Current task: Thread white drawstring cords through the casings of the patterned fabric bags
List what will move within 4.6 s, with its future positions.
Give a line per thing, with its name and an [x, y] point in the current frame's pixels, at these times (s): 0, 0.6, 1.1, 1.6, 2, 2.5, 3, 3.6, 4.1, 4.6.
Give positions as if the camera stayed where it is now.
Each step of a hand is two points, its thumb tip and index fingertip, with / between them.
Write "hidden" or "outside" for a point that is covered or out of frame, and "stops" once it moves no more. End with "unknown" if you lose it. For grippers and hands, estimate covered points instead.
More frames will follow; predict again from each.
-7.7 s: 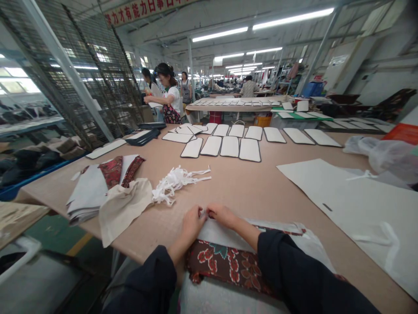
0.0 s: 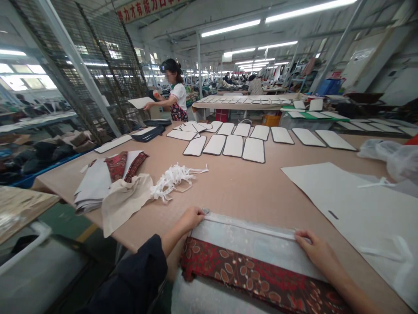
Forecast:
patterned fabric bag with white lining: [245, 256] [248, 258] [254, 259] [261, 257] [268, 255] [269, 253] [267, 252] [254, 258] [254, 257] [278, 257]
left hand: [203, 217]/[206, 218] [203, 216]/[205, 213] [210, 219]/[214, 216] [230, 222]/[234, 220] [252, 228]/[256, 226] [251, 230]/[258, 225] [252, 231]/[260, 226] [233, 232]/[236, 229] [212, 218]/[212, 221] [296, 233]/[297, 226]
right hand: [297, 236]/[296, 238] [299, 236]/[298, 238] [298, 236]/[297, 237] [299, 234]/[295, 235] [308, 237]/[304, 236] [307, 235]/[305, 234] [311, 238]/[306, 233] [297, 250]/[282, 241] [316, 247]/[310, 247] [313, 238]/[312, 232]

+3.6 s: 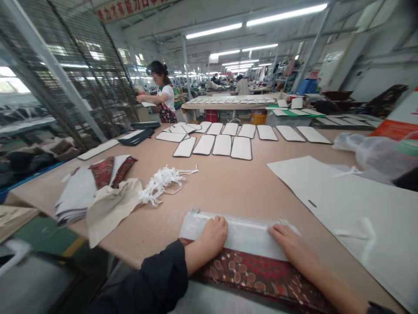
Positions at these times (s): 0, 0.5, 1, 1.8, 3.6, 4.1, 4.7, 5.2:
patterned fabric bag with white lining: [242, 253] [240, 252] [260, 249] [267, 254] [245, 252] [229, 252] [221, 253] [220, 253]
left hand: [222, 230]/[224, 227] [200, 219]/[201, 222] [278, 224]/[279, 218] [283, 227]/[285, 225] [208, 222]/[211, 223] [195, 219]/[199, 215] [193, 223]/[194, 223] [193, 223]/[194, 223]
right hand: [280, 240]/[267, 233] [296, 235]/[291, 236] [293, 227]/[292, 222] [289, 220]/[289, 225] unknown

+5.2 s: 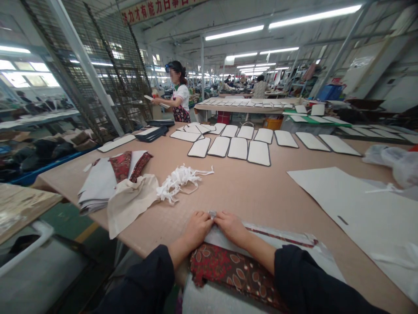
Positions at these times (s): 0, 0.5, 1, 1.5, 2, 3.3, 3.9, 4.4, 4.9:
patterned fabric bag with white lining: hidden hidden hidden hidden hidden [260, 262] [253, 258] [255, 255] [239, 244]
left hand: [212, 224]/[212, 225] [210, 222]/[209, 216] [210, 219]/[209, 209] [211, 221]/[210, 223] [212, 222]/[214, 221] [222, 262]/[219, 267] [260, 237]/[260, 231] [225, 230]/[224, 227] [228, 245]/[230, 241]
right hand: [217, 224]/[215, 226] [221, 225]/[219, 225] [220, 219]/[214, 217] [215, 215]/[212, 218] [216, 215]/[212, 214] [327, 298]/[314, 291] [276, 237]/[273, 237] [320, 253]/[311, 250] [230, 227]/[219, 227]

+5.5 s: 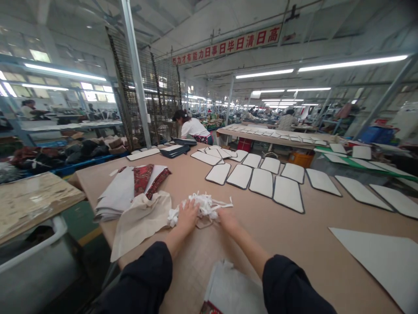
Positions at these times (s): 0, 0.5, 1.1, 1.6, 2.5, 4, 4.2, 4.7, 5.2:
patterned fabric bag with white lining: [234, 292] [234, 292] [234, 292] outside outside outside outside outside outside
white drawstring cord: [221, 208] [339, 279] outside outside outside [296, 302] [294, 301] [299, 308] [305, 310]
bunch of white drawstring cords: [198, 207] [212, 217] [209, 212] stops
left hand: [197, 217]/[200, 205] [191, 212]/[192, 211] outside [239, 278]/[232, 280] [227, 268]/[227, 271] [266, 299]/[278, 294] [267, 299]/[278, 294] [268, 304]/[277, 297] [242, 281]/[245, 281]
right hand: [224, 215]/[222, 215] [381, 291]/[376, 292] outside outside outside outside outside outside outside

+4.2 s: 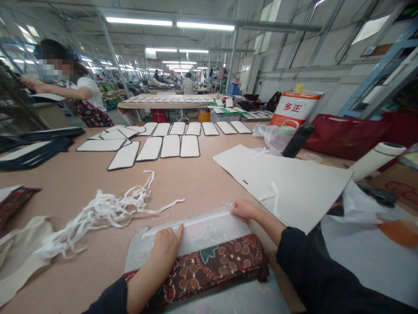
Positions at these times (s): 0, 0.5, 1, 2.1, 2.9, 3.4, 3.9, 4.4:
patterned fabric bag with white lining: [202, 248] [196, 251] [197, 250] [212, 243] [214, 243] [212, 242] [208, 244] [202, 250]
left hand: [171, 237]/[181, 226] [170, 240]/[179, 229] [149, 244]/[156, 240] [230, 211]/[229, 212] [230, 215]/[231, 211] [226, 213]/[226, 213] [208, 225]/[210, 224] [166, 233]/[170, 232]
right hand: [233, 214]/[235, 216] [205, 232]/[200, 231] [237, 217]/[231, 218] [235, 209]/[232, 204] [233, 206]/[232, 206] [233, 209]/[227, 211] [232, 220]/[227, 221] [232, 218]/[229, 223]

